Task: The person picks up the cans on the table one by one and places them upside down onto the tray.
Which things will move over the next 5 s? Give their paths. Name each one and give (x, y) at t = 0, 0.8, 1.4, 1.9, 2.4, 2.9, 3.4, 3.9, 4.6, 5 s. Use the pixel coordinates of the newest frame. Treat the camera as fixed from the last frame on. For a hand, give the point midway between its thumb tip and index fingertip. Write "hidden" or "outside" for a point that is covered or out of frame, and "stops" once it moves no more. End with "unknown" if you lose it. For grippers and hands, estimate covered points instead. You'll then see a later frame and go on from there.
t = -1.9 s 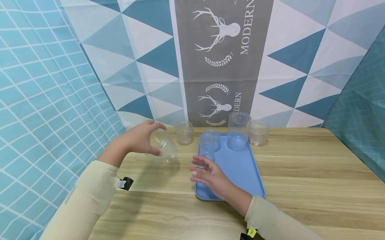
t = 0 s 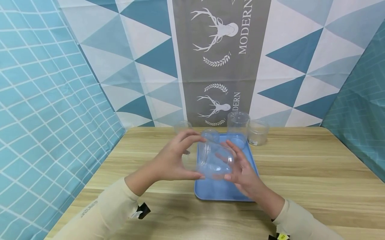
large clear plastic can: (215, 159) (228, 156) (233, 156) (241, 152) (248, 147) (246, 146) (245, 149) (242, 150) (239, 154) (237, 154)
left hand: (202, 160) (214, 158) (212, 158) (209, 162) (205, 166) (200, 165) (196, 167) (194, 171) (194, 173) (195, 174)
right hand: (224, 158) (234, 153) (241, 153) (248, 147) (254, 142) (252, 142) (246, 146) (240, 147) (232, 151) (229, 151)

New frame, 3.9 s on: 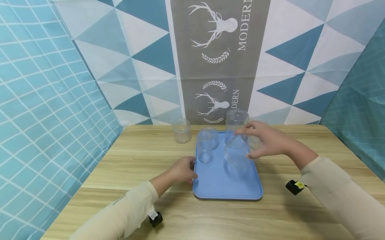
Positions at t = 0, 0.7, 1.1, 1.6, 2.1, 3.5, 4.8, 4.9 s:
left hand: (193, 169) (193, 172) (193, 173) (193, 173) (192, 171) (189, 159) (175, 141) (175, 140)
right hand: (239, 146) (231, 150) (227, 149) (227, 150) (229, 150) (233, 155) (210, 169) (209, 171)

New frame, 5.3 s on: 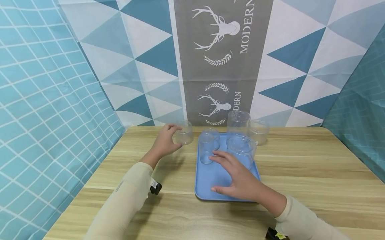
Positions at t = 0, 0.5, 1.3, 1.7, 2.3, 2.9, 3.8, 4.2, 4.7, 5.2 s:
medium clear plastic can: (184, 133) (184, 133) (185, 132) (185, 132) (184, 133) (179, 135) (179, 137) (180, 138) (182, 143) (187, 151)
left hand: (178, 136) (180, 130) (183, 127) (185, 125) (183, 125) (179, 128) (177, 132) (178, 134) (179, 141) (186, 149)
right hand: (208, 174) (206, 175) (201, 169) (200, 167) (200, 166) (200, 167) (203, 168) (209, 164) (218, 158) (230, 154)

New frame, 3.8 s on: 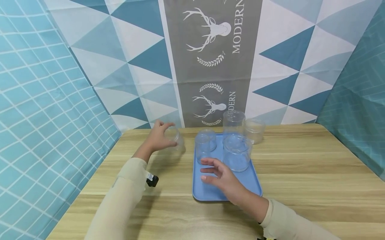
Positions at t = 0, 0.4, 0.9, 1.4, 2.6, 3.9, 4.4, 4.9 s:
medium clear plastic can: (174, 139) (175, 140) (177, 145) (182, 153) (215, 159) (229, 162) (232, 161) (235, 161)
left hand: (173, 134) (173, 136) (175, 143) (181, 151) (210, 157) (219, 158) (216, 160) (206, 162)
right hand: (199, 170) (204, 166) (213, 159) (225, 154) (234, 158) (237, 164) (240, 160) (243, 158)

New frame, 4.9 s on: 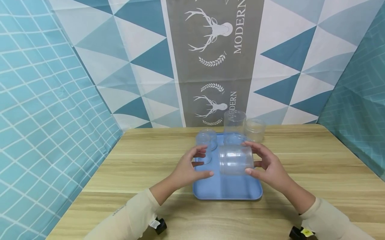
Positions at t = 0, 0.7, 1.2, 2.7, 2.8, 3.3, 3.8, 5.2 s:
medium clear plastic can: (236, 160) (231, 169) (227, 172) (208, 176) stops
left hand: (207, 160) (193, 163) (191, 165) (190, 174) (190, 174) (191, 174) (190, 174) (184, 158)
right hand: (244, 157) (232, 165) (225, 169) (198, 176) (197, 176) (195, 174) (196, 172) (225, 160)

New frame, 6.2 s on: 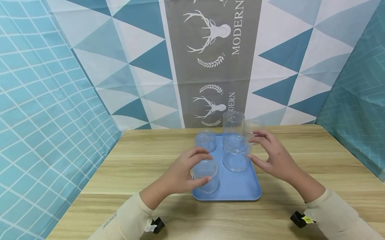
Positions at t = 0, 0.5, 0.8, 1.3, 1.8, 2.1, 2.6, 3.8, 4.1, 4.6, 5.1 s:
left hand: (209, 169) (220, 176) (229, 181) (239, 191) (245, 200) (247, 202) (252, 212) (253, 206) (253, 204) (255, 204) (257, 200)
right hand: (247, 150) (257, 147) (261, 146) (263, 141) (262, 137) (261, 135) (257, 132) (246, 126) (246, 126) (249, 128) (256, 129)

